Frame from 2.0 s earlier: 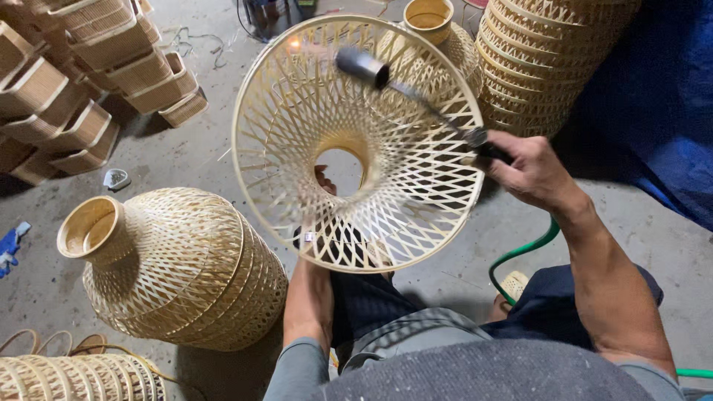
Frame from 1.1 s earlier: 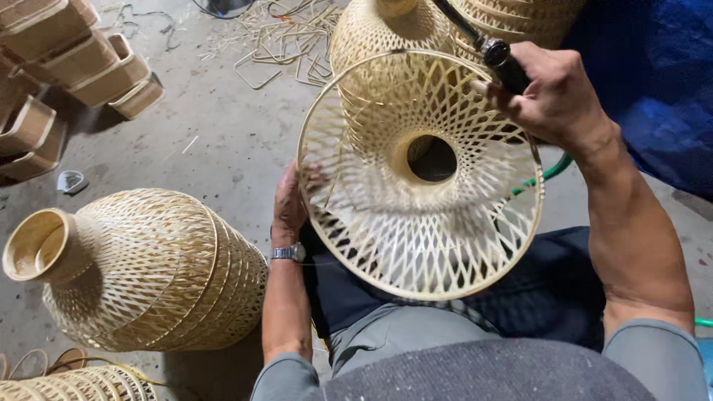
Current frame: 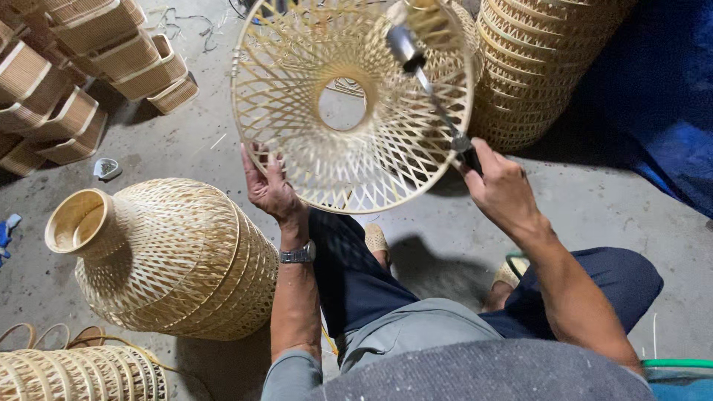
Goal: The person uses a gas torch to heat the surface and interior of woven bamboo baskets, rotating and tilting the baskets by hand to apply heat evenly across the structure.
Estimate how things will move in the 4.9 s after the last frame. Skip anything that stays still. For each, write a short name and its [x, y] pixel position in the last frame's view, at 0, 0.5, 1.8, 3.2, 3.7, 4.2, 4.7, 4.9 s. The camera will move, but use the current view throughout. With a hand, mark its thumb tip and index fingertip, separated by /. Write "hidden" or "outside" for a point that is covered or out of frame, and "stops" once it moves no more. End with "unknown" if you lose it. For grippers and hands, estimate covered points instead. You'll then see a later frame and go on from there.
gas torch with green hose: [437, 106] [446, 85] [405, 150] [355, 119] [371, 101] [444, 73] [459, 159] [437, 164]
woven bamboo basket with neck: [350, 98] [324, 92] [293, 65] [384, 64] [372, 67] [358, 77] [308, 71] [310, 70]
left hand: [271, 159]/[242, 144] [261, 164]/[231, 149] [216, 142]/[180, 127] [274, 160]/[267, 143] [273, 165]/[262, 150] [273, 164]/[260, 150] [238, 163]/[220, 151] [239, 158]/[218, 146]
right hand: [475, 166]/[473, 139] [462, 146]/[471, 125] [445, 200]/[446, 176] [415, 196]/[395, 189] [419, 166]/[412, 136] [458, 141]/[469, 122] [476, 219]/[486, 193] [471, 214]/[474, 194]

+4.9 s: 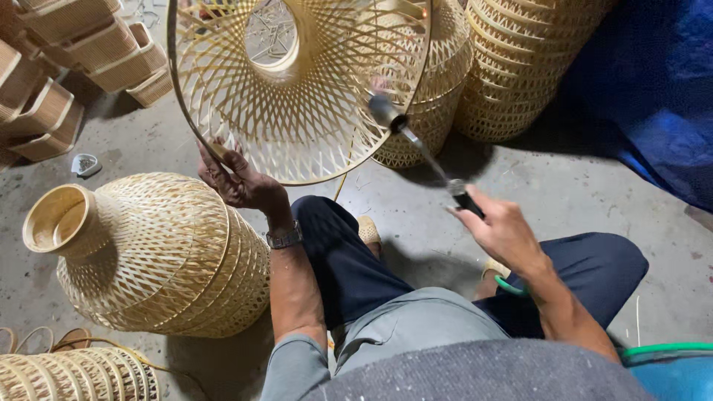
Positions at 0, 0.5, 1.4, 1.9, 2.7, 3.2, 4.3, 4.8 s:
gas torch with green hose: [429, 157] [414, 76] [399, 126] [379, 159] [339, 103] [414, 92] [458, 106] [421, 119]
woven bamboo basket with neck: [297, 61] [323, 68] [328, 58] [362, 60] [418, 129] [410, 197] [89, 185] [96, 210]
left hand: [226, 154]/[203, 142] [246, 159]/[227, 147] [229, 138]/[203, 123] [246, 139]/[224, 125] [379, 178]/[374, 170] [353, 193]/[327, 184] [23, 170]/[4, 169] unknown
right hand: [463, 208]/[466, 187] [430, 140]/[434, 116] [434, 182]/[430, 161] [422, 204]/[417, 175] [373, 168]/[375, 158] [436, 177]/[436, 164] [464, 179]/[473, 160] [437, 187]/[446, 183]

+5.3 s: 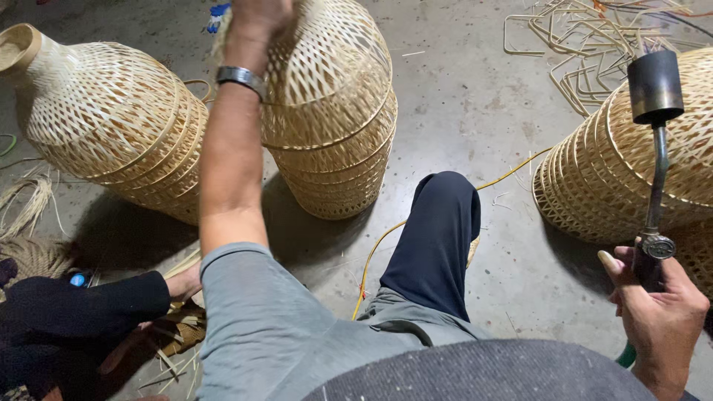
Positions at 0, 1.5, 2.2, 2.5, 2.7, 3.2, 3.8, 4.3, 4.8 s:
gas torch with green hose: [657, 184] outside outside outside outside outside [586, 199] [552, 225] [606, 226]
woven bamboo basket with neck: [312, 67] [311, 92] stops
woven bamboo basket with neck: [674, 134] [674, 134] [674, 134] [674, 134] [698, 92] outside [618, 18] [548, 60] [540, 72]
left hand: [302, 9]/[293, 3] [549, 244]/[557, 227] [643, 141]/[648, 114] [712, 85]/outside outside outside [521, 59]/[522, 57] [455, 81]/[474, 75] [444, 93]/[463, 91]
right hand: [608, 258]/[621, 257] [665, 291]/[682, 298] [691, 285]/[703, 283] [707, 302]/outside [699, 303]/[699, 310] [703, 309]/[700, 316] [583, 271]/[590, 258] [548, 287]/[556, 273] [568, 274]/[561, 279]

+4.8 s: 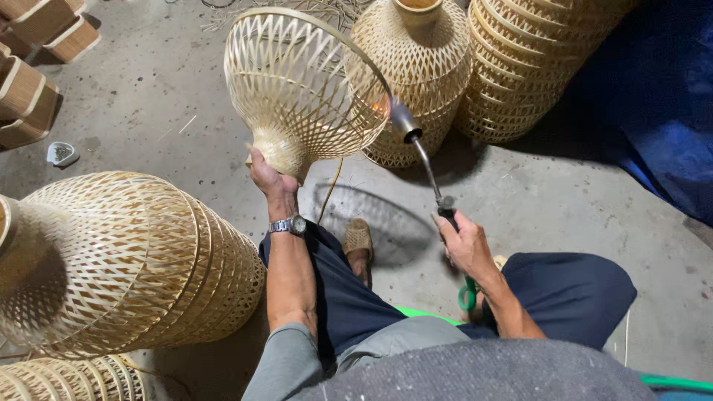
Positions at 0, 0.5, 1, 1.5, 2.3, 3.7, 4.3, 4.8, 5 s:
gas torch with green hose: [429, 170] [411, 190] [406, 192] [422, 169] [407, 185] [408, 178] [387, 193] [414, 163] [389, 182]
woven bamboo basket with neck: [303, 89] [303, 87] [306, 92] [301, 92] [300, 94] [293, 87] [292, 88] [287, 89] [283, 93]
left hand: [248, 151]/[263, 137] [253, 148]/[264, 133] [260, 148]/[268, 132] [263, 149]/[268, 134] [254, 154]/[264, 135] [249, 153]/[259, 136] [253, 152]/[258, 135] stops
right hand: [435, 223]/[436, 228] [430, 233]/[425, 231] [430, 230]/[427, 231] [431, 222]/[430, 230] [433, 224]/[429, 227] [433, 223]/[428, 223] [420, 232]/[419, 230] [424, 218]/[427, 225] [420, 222]/[419, 223]

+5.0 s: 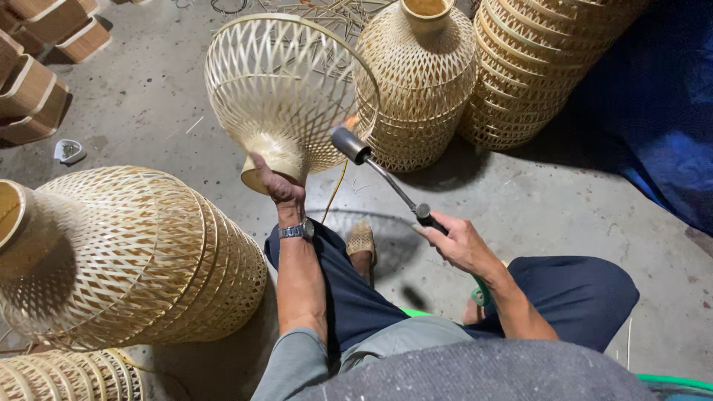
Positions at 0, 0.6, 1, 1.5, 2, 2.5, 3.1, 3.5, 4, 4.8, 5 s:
gas torch with green hose: [393, 185] [401, 181] [403, 180] [413, 169] [410, 158] [424, 143] [463, 100] [426, 129] [423, 139] [404, 154] [397, 166]
woven bamboo basket with neck: [290, 96] [286, 95] [281, 82] [294, 93] [282, 72] [287, 67] [290, 63] [292, 64] [309, 63] [328, 79] [301, 65]
left hand: [261, 154]/[265, 136] [271, 155]/[263, 139] [265, 150]/[259, 137] [263, 145]/[262, 132] [294, 160]/[295, 143] [304, 158]/[299, 159] [301, 166]/[292, 175] [297, 165]/[302, 158] [299, 164]/[299, 153] [299, 134]/[295, 121] [244, 131]/[256, 117]
right hand: [423, 226]/[423, 226] [425, 218]/[429, 227] [429, 224]/[430, 231] [433, 220]/[429, 221] [436, 220]/[432, 214] [457, 195]/[456, 200] [484, 164]/[484, 170] [470, 188]/[459, 187] [474, 193]/[465, 182] [460, 202]/[452, 189] [453, 211]/[443, 197]

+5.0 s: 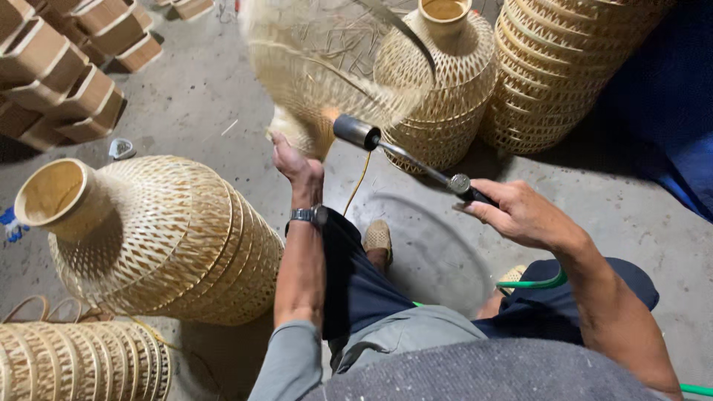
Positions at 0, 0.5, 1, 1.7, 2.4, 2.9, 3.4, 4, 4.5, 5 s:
gas torch with green hose: [417, 163] [455, 165] [531, 158] [517, 145] [570, 109] [562, 132] [531, 93] [571, 106] [560, 111] [511, 141]
woven bamboo basket with neck: [329, 67] [302, 92] [364, 186] [410, 128] [395, 152] [382, 143] [387, 153] [449, 188] [454, 186] [419, 140]
left hand: [273, 129]/[285, 116] [307, 140]/[311, 132] [316, 129]/[325, 127] [356, 116]/[356, 119] [319, 135]/[327, 138] [335, 151]/[350, 148] [338, 155]/[361, 146] [340, 152]/[369, 142] [367, 162]/[369, 148] [334, 154]/[320, 133]
right hand: [471, 208]/[462, 194] [509, 201]/[515, 215] [563, 182]/[556, 193] [589, 183]/[590, 195] [627, 172]/[624, 187] [600, 193]/[594, 204] [511, 159]/[517, 160] [568, 167]/[582, 167] [564, 169]/[577, 167] [531, 196]/[540, 185]

